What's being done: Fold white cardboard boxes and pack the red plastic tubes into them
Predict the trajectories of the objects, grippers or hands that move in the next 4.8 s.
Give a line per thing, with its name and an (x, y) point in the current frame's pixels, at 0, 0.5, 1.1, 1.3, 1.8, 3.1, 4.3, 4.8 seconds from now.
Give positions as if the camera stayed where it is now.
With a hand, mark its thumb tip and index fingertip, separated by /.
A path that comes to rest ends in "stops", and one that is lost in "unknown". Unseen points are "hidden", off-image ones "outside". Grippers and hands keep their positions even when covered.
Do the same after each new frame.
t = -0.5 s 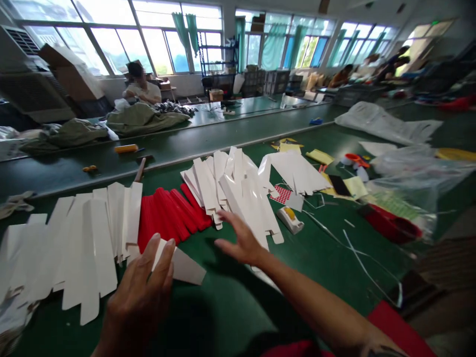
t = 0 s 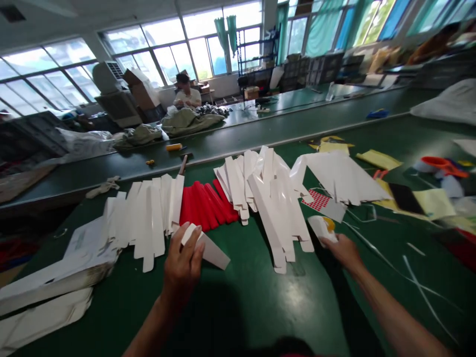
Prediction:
white cardboard box: (206, 248) (175, 243) (167, 245) (170, 245) (174, 246) (169, 238) outside outside
white and yellow tape dispenser: (324, 230) (241, 240) stops
left hand: (200, 244)/(203, 229) (166, 243)/(167, 229) (150, 247)/(147, 234) (155, 250)/(151, 237) (157, 253)/(156, 239) (147, 251)/(146, 233) (71, 310)/(48, 322) (60, 277)/(49, 285)
right hand: (321, 238)/(328, 240) (240, 251)/(246, 243) (243, 240)/(243, 245) (246, 244)/(246, 247) (245, 252)/(244, 255) (132, 244)/(151, 245) (126, 320)/(142, 296) (126, 308)/(140, 298)

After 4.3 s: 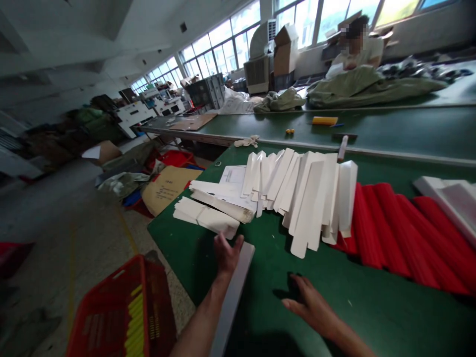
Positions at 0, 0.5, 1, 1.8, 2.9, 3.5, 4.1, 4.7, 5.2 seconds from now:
white cardboard box: (234, 297) (256, 284) stops
white cardboard box: (347, 196) (347, 196) (347, 196) (328, 266) (335, 242) (359, 237) (398, 272) (383, 246) (375, 248)
bundle of red plastic tubes: hidden hidden (370, 223) (370, 223) (375, 221) hidden hidden (420, 263) hidden
left hand: (237, 237)/(222, 231) (224, 200)/(218, 200) (266, 220)/(258, 215) (417, 293)/(360, 235) (427, 264)/(377, 233) (455, 279)/(404, 229) outside outside/(427, 246) (458, 291)/(462, 259)
right hand: (285, 298)/(287, 276) (289, 287)/(289, 280) (311, 281)/(314, 287) (364, 320)/(344, 233) (398, 253)/(391, 234) unknown

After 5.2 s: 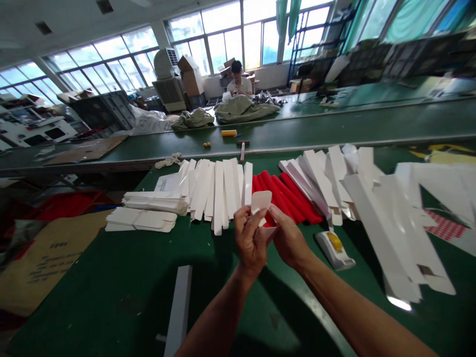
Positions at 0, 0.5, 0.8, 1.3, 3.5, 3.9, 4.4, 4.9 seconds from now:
white cardboard box: (263, 218) (259, 227) (258, 227) (253, 233) (276, 245) (274, 245) (257, 240) (251, 235)
left hand: (264, 229)/(264, 211) (253, 231)/(256, 214) (256, 229)/(255, 208) (252, 226)/(254, 212) (253, 235)/(267, 221) (254, 236)/(263, 221) (252, 235)/(261, 220) (252, 238)/(248, 211)
right hand: (271, 210)/(260, 206) (272, 219)/(259, 210) (248, 239)/(254, 211) (245, 239)/(244, 224) (344, 243)/(342, 246) (345, 260)/(352, 269) (318, 259)/(326, 263) (257, 231)/(259, 237)

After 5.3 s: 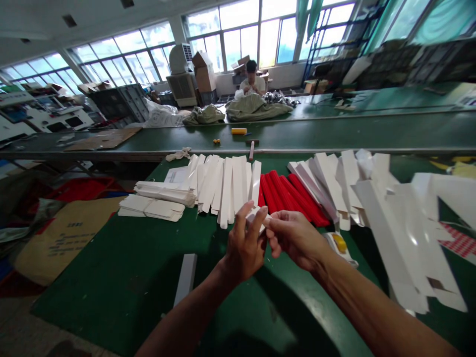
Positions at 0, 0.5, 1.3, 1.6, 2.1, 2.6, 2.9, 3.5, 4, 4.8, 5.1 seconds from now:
white cardboard box: (260, 221) (257, 233) (167, 303) (150, 290) (148, 282) stops
white cardboard box: (256, 183) (256, 183) (256, 183) (256, 183) (256, 190) (228, 228) (230, 228) (249, 212) (264, 215) (275, 221) (272, 217)
bundle of red plastic tubes: hidden hidden (258, 187) (258, 187) (258, 187) (258, 187) (258, 187) hidden hidden (276, 217) (273, 211)
left hand: (264, 233)/(265, 209) (263, 236)/(229, 213) (185, 285)/(178, 269) (178, 254)/(170, 244) (226, 240)/(222, 228) (244, 224)/(225, 217) (244, 220)/(225, 218) (260, 217)/(242, 209) (276, 224)/(255, 213) (290, 228)/(260, 210) (286, 229)/(256, 205)
right hand: (260, 220)/(270, 228) (253, 251)/(254, 251) (261, 251)/(264, 254) (268, 217)/(262, 206) (255, 195)/(257, 194) (253, 225)/(247, 227) (264, 218)/(254, 212) unknown

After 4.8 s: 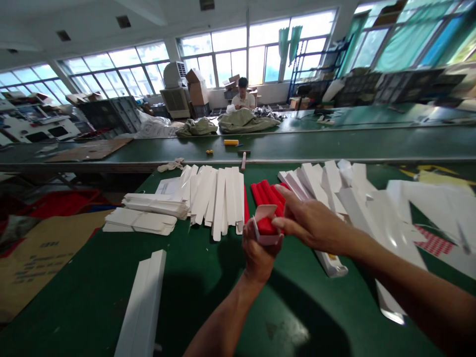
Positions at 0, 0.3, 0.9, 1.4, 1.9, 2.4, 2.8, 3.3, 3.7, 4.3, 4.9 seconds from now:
white cardboard box: (267, 230) (264, 226) (262, 226) (262, 227) (257, 229) (257, 228) (257, 229) (257, 229) (256, 230) (255, 230) (262, 238)
left hand: (281, 236)/(253, 219) (278, 237)/(248, 214) (253, 225)/(251, 211) (261, 227)/(264, 210) (261, 227)/(265, 215) (261, 226)/(263, 214) (257, 225)/(260, 209) (257, 224)/(259, 211) (257, 232)/(261, 217) (256, 232)/(264, 218) (257, 232)/(268, 218)
right hand: (274, 220)/(269, 198) (276, 216)/(261, 211) (268, 217)/(259, 216) (251, 238)/(259, 210) (248, 240)/(250, 214) (246, 241)/(247, 216) (245, 239)/(244, 211) (245, 238)/(245, 222) (245, 243)/(243, 232) (247, 243)/(244, 239) (315, 245)/(312, 238)

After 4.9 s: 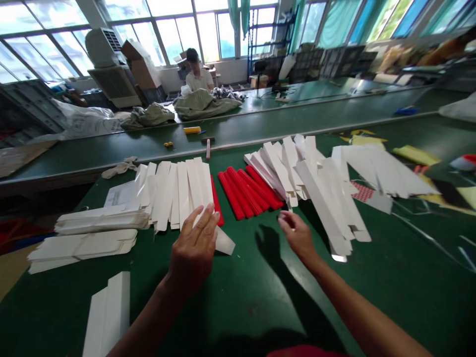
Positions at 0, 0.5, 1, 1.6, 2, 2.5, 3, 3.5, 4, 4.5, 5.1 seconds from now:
white cardboard box: (217, 238) (220, 242) (220, 245) (205, 240) (193, 241) (189, 236) (198, 240) (147, 312) (127, 305) (132, 287) (132, 287)
bundle of red plastic tubes: (216, 200) (216, 200) (216, 200) (216, 200) (216, 200) (216, 200) (216, 200) (216, 200) (206, 197) (234, 205) (264, 223)
flat white cardboard box: hidden hidden hidden hidden hidden hidden (200, 193) (200, 193) (200, 193) (215, 206) (222, 205)
left hand: (213, 233)/(221, 214) (213, 235)/(221, 217) (210, 237)/(219, 219) (211, 233)/(219, 214) (217, 231)/(203, 204) (218, 232)/(203, 207) (220, 239)/(193, 219) (164, 254)/(154, 243) (155, 254)/(148, 244) (204, 230)/(222, 216) (226, 229)/(237, 222)
right hand: (278, 222)/(276, 215) (296, 222)/(296, 226) (299, 233)/(307, 237) (275, 233)/(282, 235) (216, 224)/(218, 229) (207, 226)/(221, 226) (212, 250)/(210, 236) (227, 229)/(229, 225) (219, 221)/(222, 212) (264, 209)/(261, 203) (284, 218)/(287, 214)

